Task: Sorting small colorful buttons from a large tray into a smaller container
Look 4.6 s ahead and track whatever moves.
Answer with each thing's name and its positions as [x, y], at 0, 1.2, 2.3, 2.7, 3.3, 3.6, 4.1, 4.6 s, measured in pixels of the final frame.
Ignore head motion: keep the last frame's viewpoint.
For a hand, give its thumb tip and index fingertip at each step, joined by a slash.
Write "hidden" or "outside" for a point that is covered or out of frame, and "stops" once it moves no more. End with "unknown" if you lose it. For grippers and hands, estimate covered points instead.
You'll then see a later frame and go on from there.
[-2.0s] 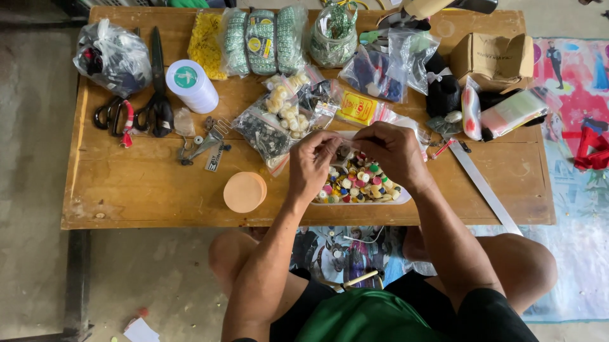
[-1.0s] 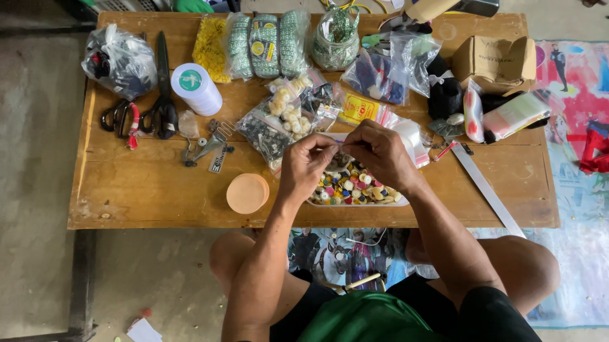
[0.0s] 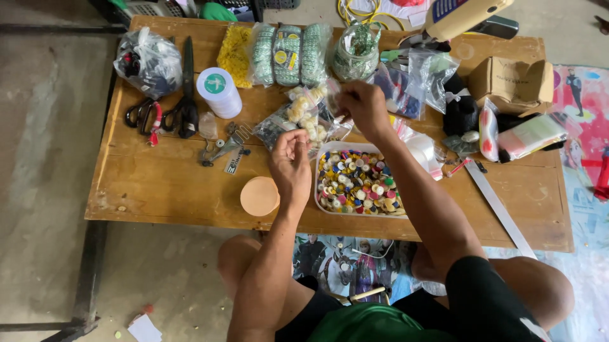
small clear zip bag for cream buttons: hidden hidden hidden hidden [442, 138] [390, 157] [376, 168] [379, 169]
left hand: [304, 137]/[307, 131] [307, 135]/[314, 132] [327, 139]/[333, 135] [327, 139]/[333, 135] [332, 144]/[337, 141] [369, 164]/[367, 158] [362, 159]/[368, 156] [383, 168]/[379, 168]
right hand: [341, 97]/[338, 95] [359, 122]/[361, 118] [419, 137]/[420, 135] [418, 148]/[430, 141] [445, 134]/[442, 131] [413, 151]/[414, 152] [380, 184]/[380, 180] [386, 167]/[383, 162]

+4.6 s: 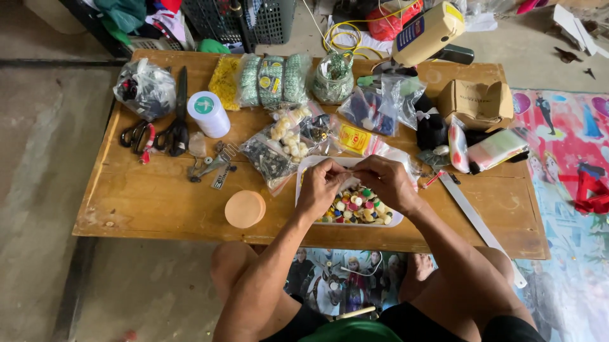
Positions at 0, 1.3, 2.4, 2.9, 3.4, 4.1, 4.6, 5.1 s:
small clear zip bag for cream buttons: [349, 177] [353, 188] [353, 188] [350, 183] [349, 190] stops
left hand: [353, 176]/[351, 176] [358, 184]/[349, 191] [365, 202]/[353, 187] [360, 200]/[358, 178] [363, 204]/[360, 187] [355, 198]/[356, 181] [349, 202]/[354, 185] [355, 200]/[354, 183]
right hand: [356, 174]/[353, 169] [359, 184]/[364, 178] [356, 194]/[351, 188] [348, 191]/[345, 183] [359, 190]/[351, 184] [346, 196]/[344, 192] [341, 202]/[345, 199] [345, 197]/[344, 193]

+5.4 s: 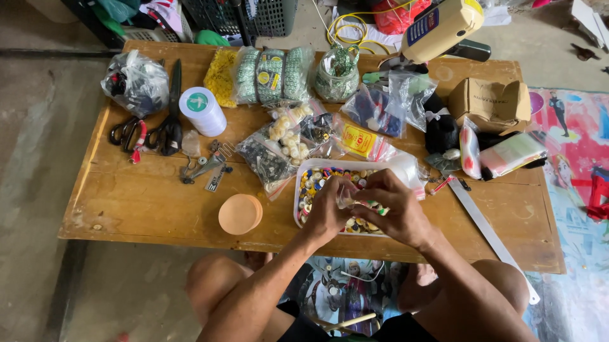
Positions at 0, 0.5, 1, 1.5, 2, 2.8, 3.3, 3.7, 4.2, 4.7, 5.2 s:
small clear zip bag for cream buttons: [346, 195] [346, 197] [330, 181] [325, 181] [325, 184] [347, 191] [323, 179] [329, 187] [348, 196] [318, 173] [324, 178]
left hand: [363, 209]/[354, 193] [365, 216]/[360, 187] [347, 191]/[335, 162] [345, 194]/[328, 163] [342, 198]/[330, 166] [360, 207]/[357, 182] [342, 191]/[327, 160] [349, 202]/[335, 170] [364, 213]/[359, 181] [337, 185]/[322, 155] [342, 191]/[328, 159]
right hand: [353, 209]/[355, 199] [355, 204]/[356, 201] [386, 195]/[385, 190] [390, 178]/[387, 172] [366, 189]/[363, 184] [359, 188]/[356, 177] [348, 221]/[338, 210] [354, 200]/[353, 193] [357, 196]/[352, 184] [374, 205]/[368, 201] [389, 220]/[385, 215]

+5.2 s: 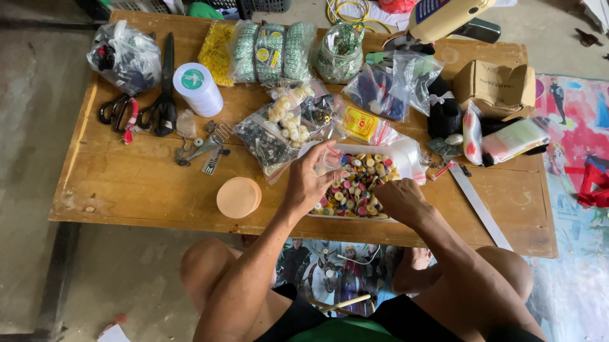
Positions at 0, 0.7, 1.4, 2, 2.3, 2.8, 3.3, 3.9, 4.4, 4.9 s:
small clear zip bag for cream buttons: [328, 161] [352, 178] [331, 164] [341, 172] [352, 179] [336, 165] [328, 165] [330, 166] [329, 166] [346, 175]
left hand: [347, 175]/[333, 142] [368, 197]/[364, 167] [350, 173]/[337, 142] [358, 188]/[351, 158] [370, 200]/[364, 166] [354, 180]/[344, 149] [348, 176]/[335, 144] [351, 178]/[338, 146] [350, 178]/[338, 148] [363, 191]/[358, 163]
right hand: [389, 205]/[385, 199] [374, 181]/[370, 166] [371, 196]/[366, 193] [369, 182]/[370, 173] [375, 181]/[373, 170] [370, 187]/[366, 181] [344, 202]/[336, 195] [344, 195]/[343, 197] [364, 185]/[358, 186] [370, 173]/[364, 169]

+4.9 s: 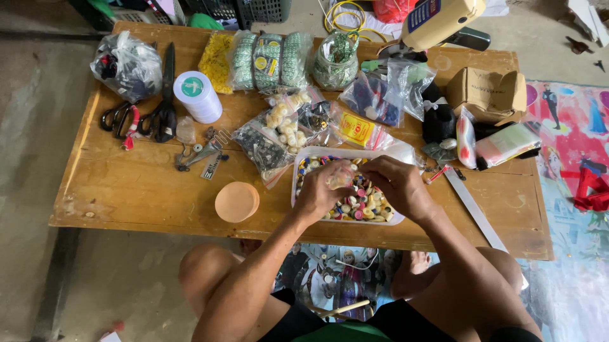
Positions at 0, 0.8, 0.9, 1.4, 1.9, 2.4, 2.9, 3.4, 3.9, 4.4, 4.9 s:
small clear zip bag for cream buttons: [341, 178] [321, 163] [322, 166] [342, 178] [320, 163] [323, 170] [345, 183] [314, 162] [328, 173] [319, 163] [295, 167]
left hand: [358, 194]/[352, 166] [340, 175]/[325, 145] [341, 178]/[326, 147] [360, 196]/[354, 168] [337, 171]/[325, 141] [342, 182]/[332, 152] [361, 200]/[359, 172] [330, 172]/[316, 143] [341, 186]/[335, 158] [334, 174]/[324, 146] [298, 156]/[299, 134]
right hand: [363, 175]/[358, 171] [344, 210]/[343, 204] [344, 205]/[346, 202] [359, 177]/[356, 168] [340, 190]/[337, 193] [345, 192]/[346, 187] [359, 184]/[353, 174] [317, 212]/[313, 207] [347, 181]/[344, 174] [350, 167]/[347, 159] [306, 185]/[312, 186]

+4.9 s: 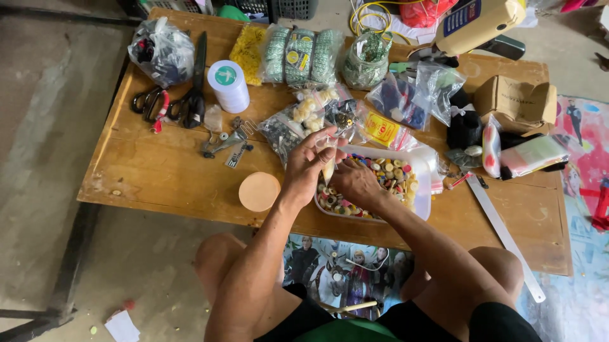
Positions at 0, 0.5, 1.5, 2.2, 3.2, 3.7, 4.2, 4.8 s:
small clear zip bag for cream buttons: [328, 160] [349, 157] [371, 179] [372, 172] [366, 180] [356, 159] [343, 108] [343, 108]
left hand: [333, 149]/[334, 128] [357, 163]/[363, 137] [379, 199]/[381, 143] [375, 170]/[378, 170] [365, 173]/[367, 174] [353, 155]/[354, 148] [325, 135]/[320, 127] [339, 142]/[336, 135]
right hand: [328, 181]/[334, 182] [376, 165]/[375, 160] [377, 182]/[380, 177] [381, 175]/[384, 160] [370, 179]/[371, 175] [367, 159]/[366, 159] [378, 102]/[377, 96] [425, 183]/[439, 180]

